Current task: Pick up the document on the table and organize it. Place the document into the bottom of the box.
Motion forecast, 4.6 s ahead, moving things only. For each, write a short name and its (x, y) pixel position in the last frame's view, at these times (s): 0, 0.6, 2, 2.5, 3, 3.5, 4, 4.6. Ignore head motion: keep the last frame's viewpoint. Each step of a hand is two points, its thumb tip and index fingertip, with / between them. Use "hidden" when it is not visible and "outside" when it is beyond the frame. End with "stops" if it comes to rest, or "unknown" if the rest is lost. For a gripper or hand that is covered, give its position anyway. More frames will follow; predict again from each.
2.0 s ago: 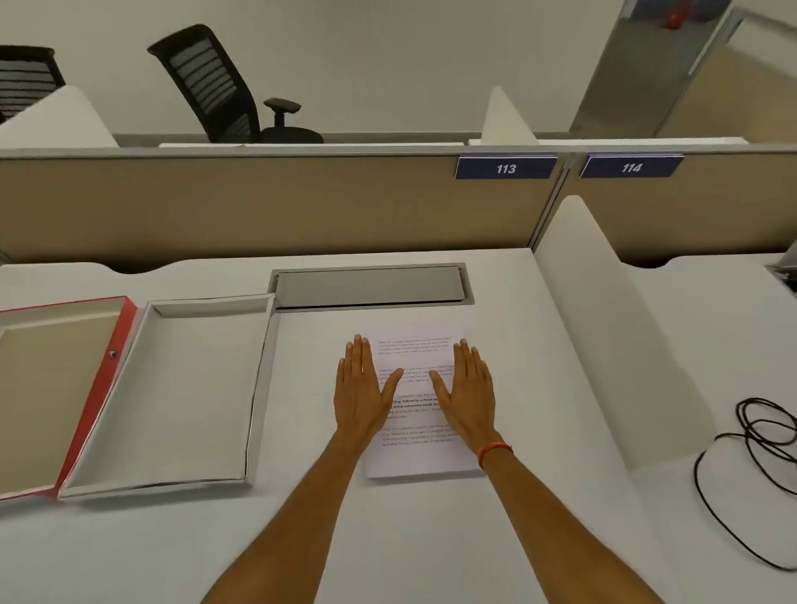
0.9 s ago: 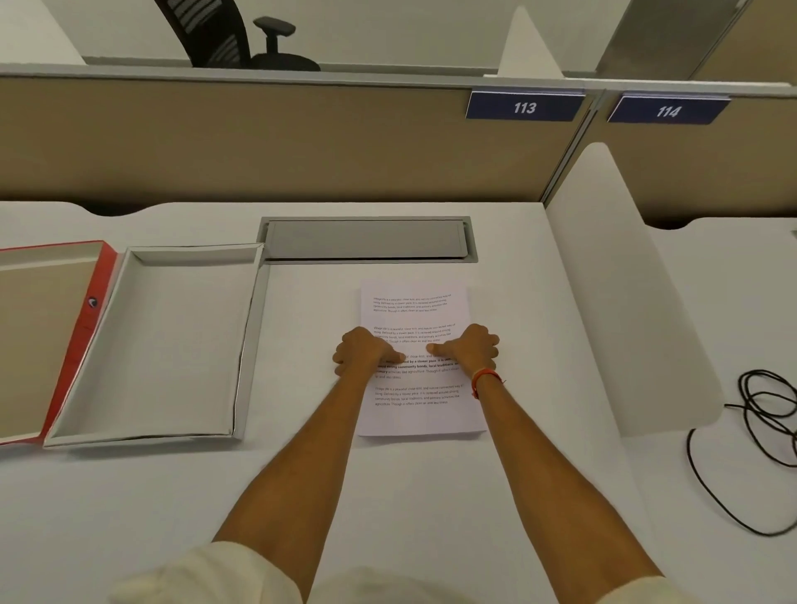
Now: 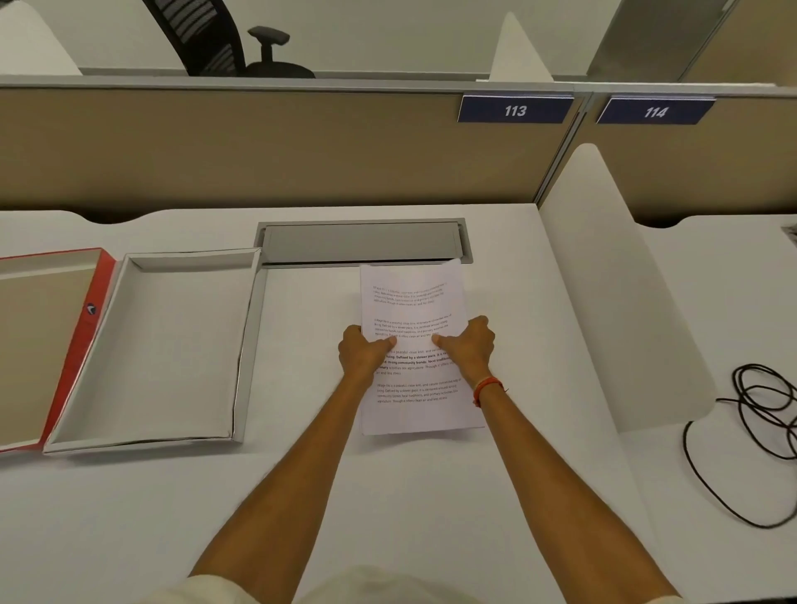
stack of printed white paper: (416, 345) (431, 303) (409, 316) (330, 333) (169, 345) (140, 344) (146, 343) (152, 337)
left hand: (396, 338)/(373, 336) (403, 306)/(377, 284) (380, 302)/(356, 292) (299, 319)/(279, 310) (150, 333)/(139, 325) (123, 332)/(114, 322) (127, 332)/(120, 323) (132, 328)/(127, 321)
right hand: (432, 336)/(464, 329) (451, 303)/(489, 289) (431, 304)/(458, 294) (352, 319)/(379, 307) (202, 329)/(237, 316) (171, 331)/(213, 317) (182, 335)/(211, 323) (187, 329)/(216, 316)

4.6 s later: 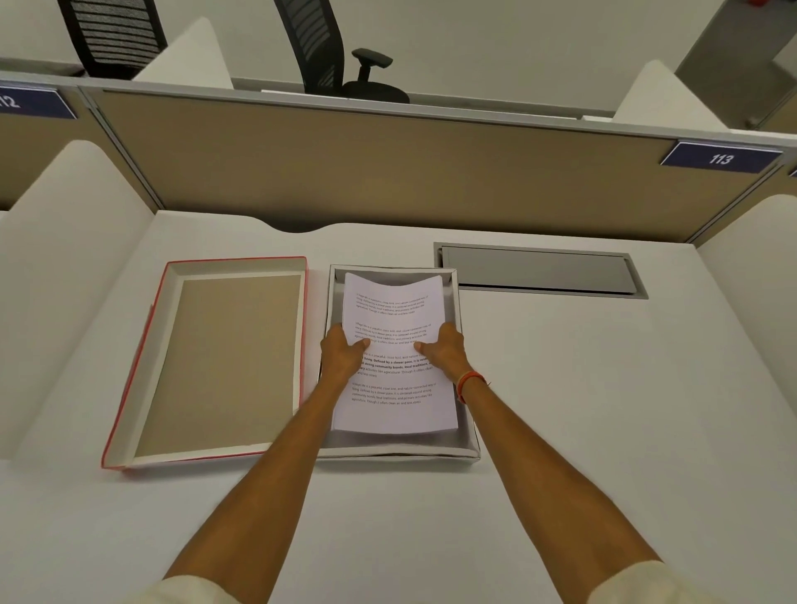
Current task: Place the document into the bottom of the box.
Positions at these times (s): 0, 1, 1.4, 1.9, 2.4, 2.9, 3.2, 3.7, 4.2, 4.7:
left hand: (368, 340)/(354, 332) (364, 345)/(351, 333) (368, 346)/(350, 330) (370, 350)/(335, 326) (371, 356)/(346, 333) (371, 356)/(347, 332) (368, 353)/(344, 323) (406, 409)/(410, 398) (413, 423)/(410, 406) (408, 437)/(410, 424)
right hand: (415, 345)/(433, 334) (418, 349)/(440, 336) (416, 352)/(440, 335) (416, 359)/(442, 335) (417, 359)/(437, 339) (416, 360)/(437, 337) (416, 355)/(440, 332) (413, 285)/(411, 275) (411, 281)/(400, 274) (411, 282)/(397, 285)

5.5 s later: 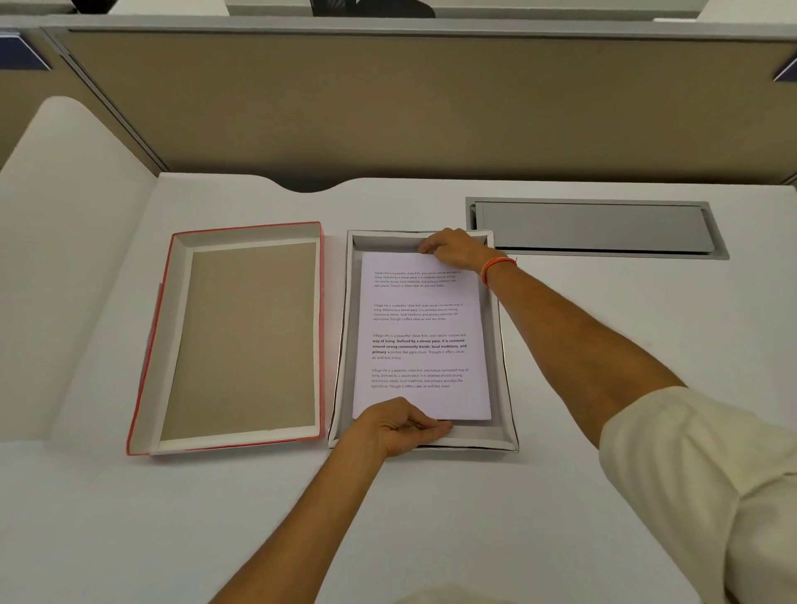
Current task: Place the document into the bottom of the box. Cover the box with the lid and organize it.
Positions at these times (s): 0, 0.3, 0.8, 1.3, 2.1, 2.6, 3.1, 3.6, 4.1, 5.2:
red box lid with white and gold top: (239, 335) (239, 335) (239, 335) (247, 336) (219, 323) (223, 314) (257, 287) (371, 313) (419, 334) (421, 330)
left hand: (438, 432)/(442, 416) (438, 431)/(445, 414) (341, 357)/(347, 344) (168, 348)/(141, 323) (85, 347)/(93, 325) (118, 302)/(127, 302) (177, 269)/(196, 274) (273, 305)/(284, 289) (341, 322)/(330, 292) (349, 319)/(331, 289)
right hand: (436, 250)/(421, 256) (439, 249)/(424, 254) (409, 256)/(392, 237) (313, 321)/(314, 290) (261, 319)/(281, 292) (118, 261)/(134, 271) (235, 225)/(251, 224) (457, 250)/(443, 254) (511, 310)/(511, 297) (504, 316)/(497, 315)

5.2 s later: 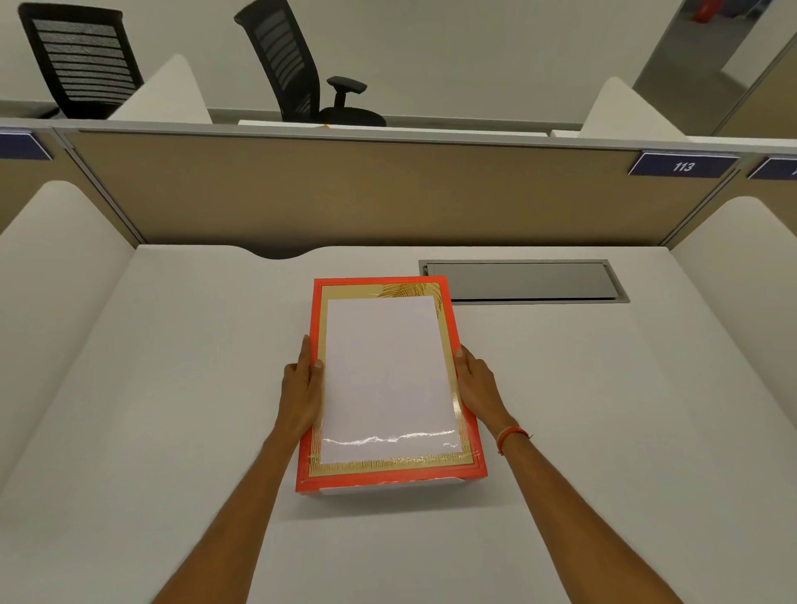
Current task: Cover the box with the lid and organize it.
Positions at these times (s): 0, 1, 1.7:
left hand: (321, 363)/(304, 338) (363, 367)/(336, 335) (363, 373)/(335, 341)
right hand: (456, 353)/(451, 354) (411, 367)/(436, 333) (410, 369)/(437, 334)

